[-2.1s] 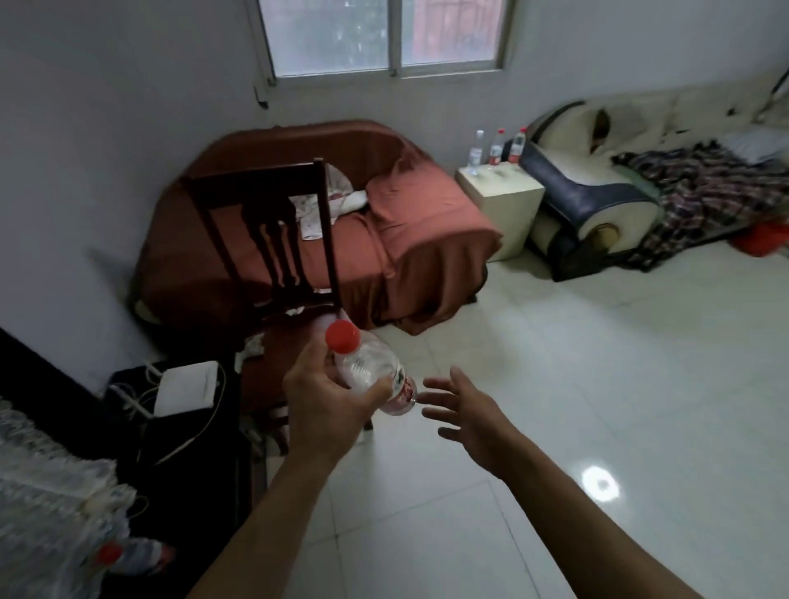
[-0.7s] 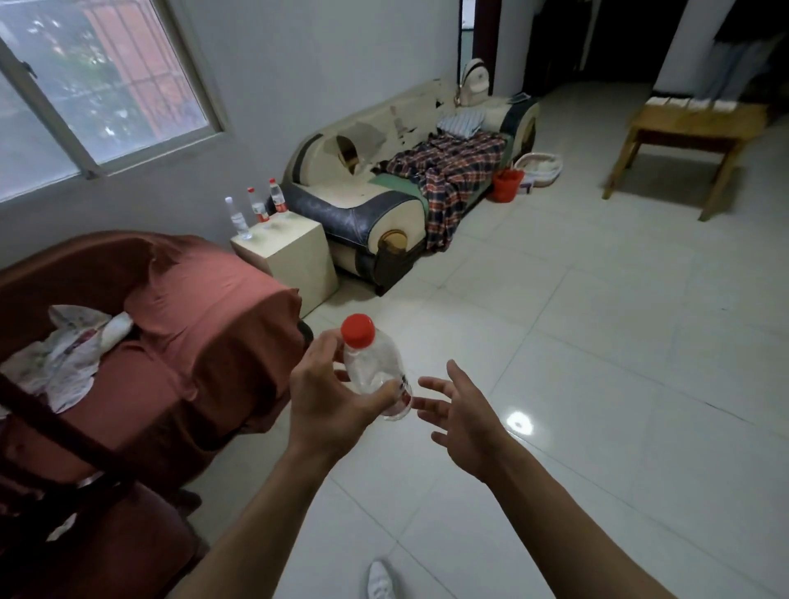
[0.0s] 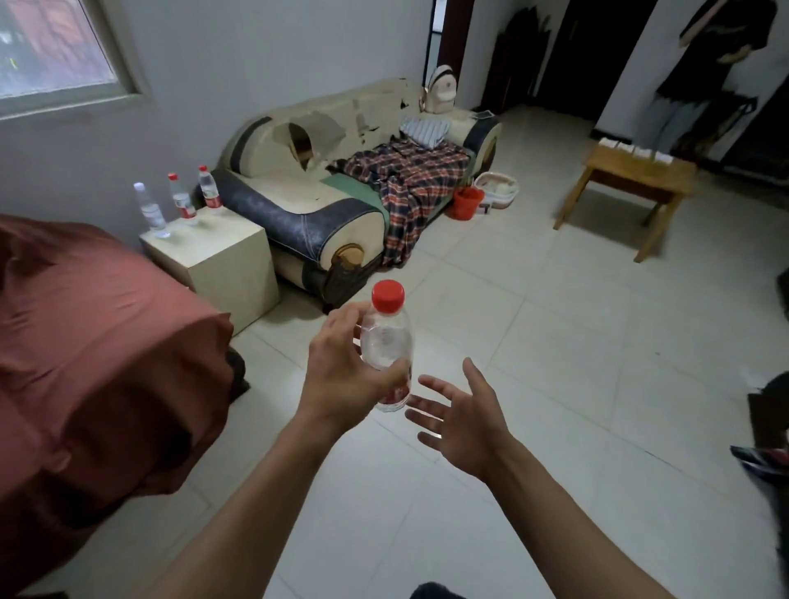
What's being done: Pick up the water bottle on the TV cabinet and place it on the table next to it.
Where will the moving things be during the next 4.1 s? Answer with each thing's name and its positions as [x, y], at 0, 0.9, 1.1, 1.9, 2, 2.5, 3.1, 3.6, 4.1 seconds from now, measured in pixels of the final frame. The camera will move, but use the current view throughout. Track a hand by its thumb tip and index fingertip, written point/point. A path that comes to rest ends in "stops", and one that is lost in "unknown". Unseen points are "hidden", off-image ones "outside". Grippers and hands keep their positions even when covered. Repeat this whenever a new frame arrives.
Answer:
clear water bottle with red cap and red label: [387, 345] [371, 194] [353, 184] [263, 139] [258, 135] [243, 111] [193, 112] [169, 121] [170, 139]
left hand: [407, 362]/[381, 314] [388, 201]/[366, 174] [370, 191]/[348, 165] [276, 141]/[256, 122] [270, 137]/[251, 120] [255, 109]/[236, 98] [203, 110]/[188, 99] [178, 119]/[163, 108] [181, 135]/[165, 128]
right hand: [459, 360]/[413, 382] [406, 221]/[381, 242] [386, 207]/[365, 227] [295, 162]/[280, 180] [287, 157]/[273, 176] [267, 134]/[257, 150] [218, 131]/[215, 149] [200, 131]/[198, 148] [191, 128]/[192, 139]

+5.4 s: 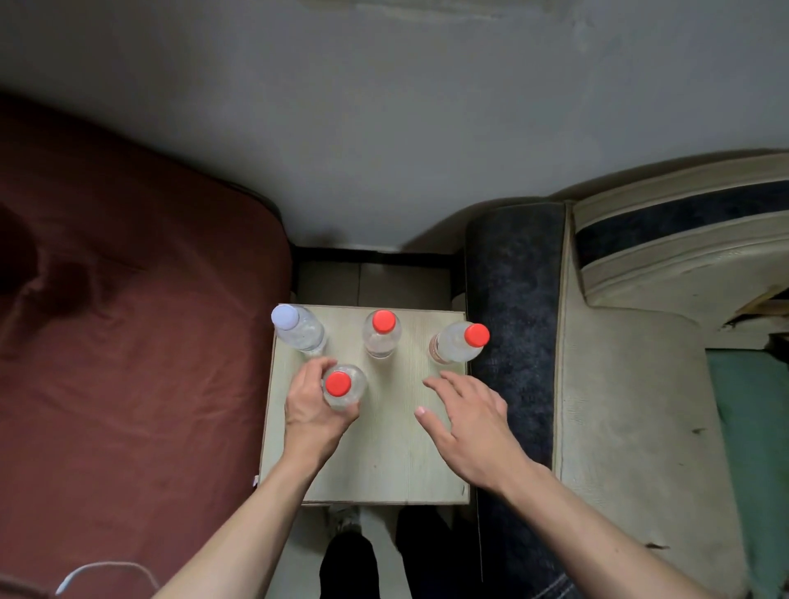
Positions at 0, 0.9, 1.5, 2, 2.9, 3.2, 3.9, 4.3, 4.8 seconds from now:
left hand: [357, 399]/[341, 368] [317, 429]/[301, 381] [272, 507]/[245, 406] outside/[161, 531] unknown
right hand: [421, 405]/[425, 375] [405, 429]/[420, 379] outside/[462, 439] outside/[474, 475] unknown

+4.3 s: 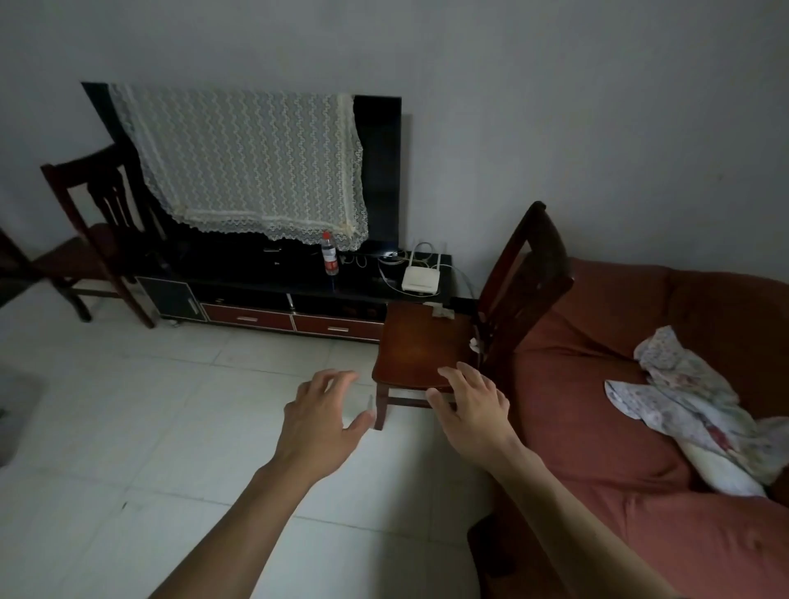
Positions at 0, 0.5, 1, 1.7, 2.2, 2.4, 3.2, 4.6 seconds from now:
left hand: [372, 406]/[356, 370] [311, 336]/[298, 314] [262, 280]/[255, 265] [277, 227]/[273, 219] [263, 197]/[265, 198] [259, 202]/[260, 199] [293, 195]/[293, 195] [322, 247]/[326, 240]
right hand: [432, 388]/[439, 367] [353, 315]/[366, 303] [291, 266]/[308, 260] [307, 214]/[318, 213] [295, 195]/[309, 196] [288, 196]/[302, 197] [319, 197]/[330, 201] [323, 240]/[336, 245]

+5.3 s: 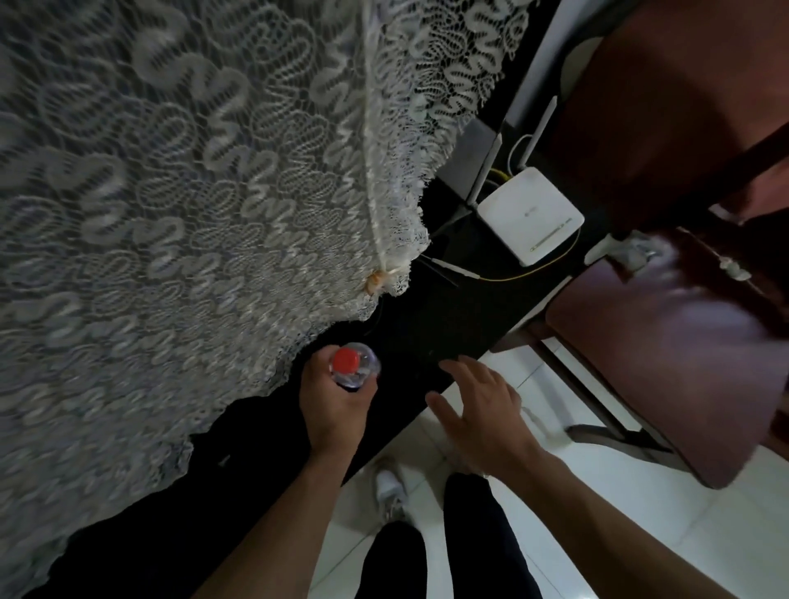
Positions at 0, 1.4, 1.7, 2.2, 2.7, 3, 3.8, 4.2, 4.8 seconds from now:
clear water bottle with red cap and red label: [353, 366] outside hidden hidden hidden hidden hidden hidden hidden
right hand: [428, 390]/[439, 356] outside outside unknown

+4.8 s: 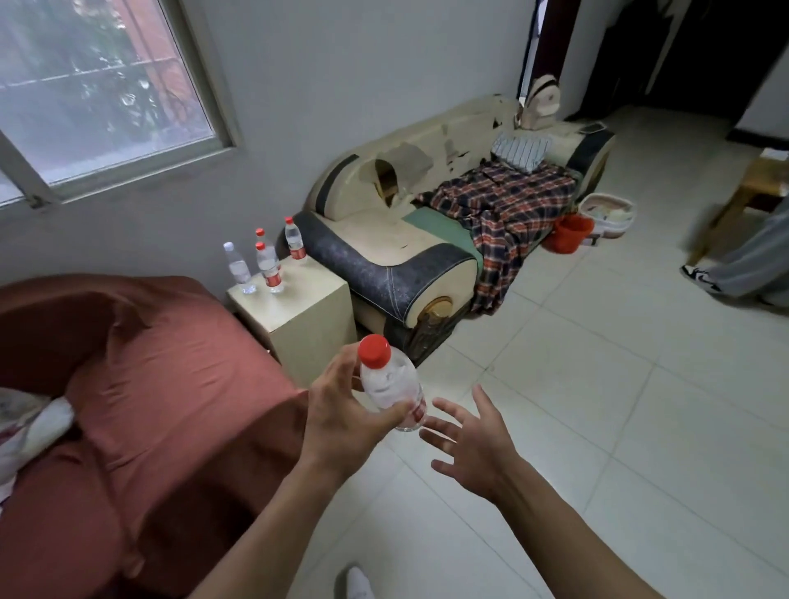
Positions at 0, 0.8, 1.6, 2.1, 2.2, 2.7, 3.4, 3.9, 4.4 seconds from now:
clear water bottle with red cap and red label: [392, 383] [328, 238] [341, 178] [309, 169] [304, 169] [288, 183] [288, 217] [291, 234] [290, 242]
left hand: [417, 402]/[383, 350] [343, 251]/[325, 222] [353, 186]/[338, 166] [319, 175]/[308, 162] [314, 174]/[301, 162] [298, 185]/[287, 176] [296, 218]/[284, 215] [299, 235]/[287, 232] [297, 243]/[286, 239]
right hand: [470, 387]/[429, 403] [382, 258]/[362, 282] [374, 203]/[362, 222] [341, 190]/[334, 207] [334, 187]/[328, 205] [318, 188]/[315, 202] [310, 202]/[313, 211] [312, 216]/[313, 223] [309, 222]/[309, 225]

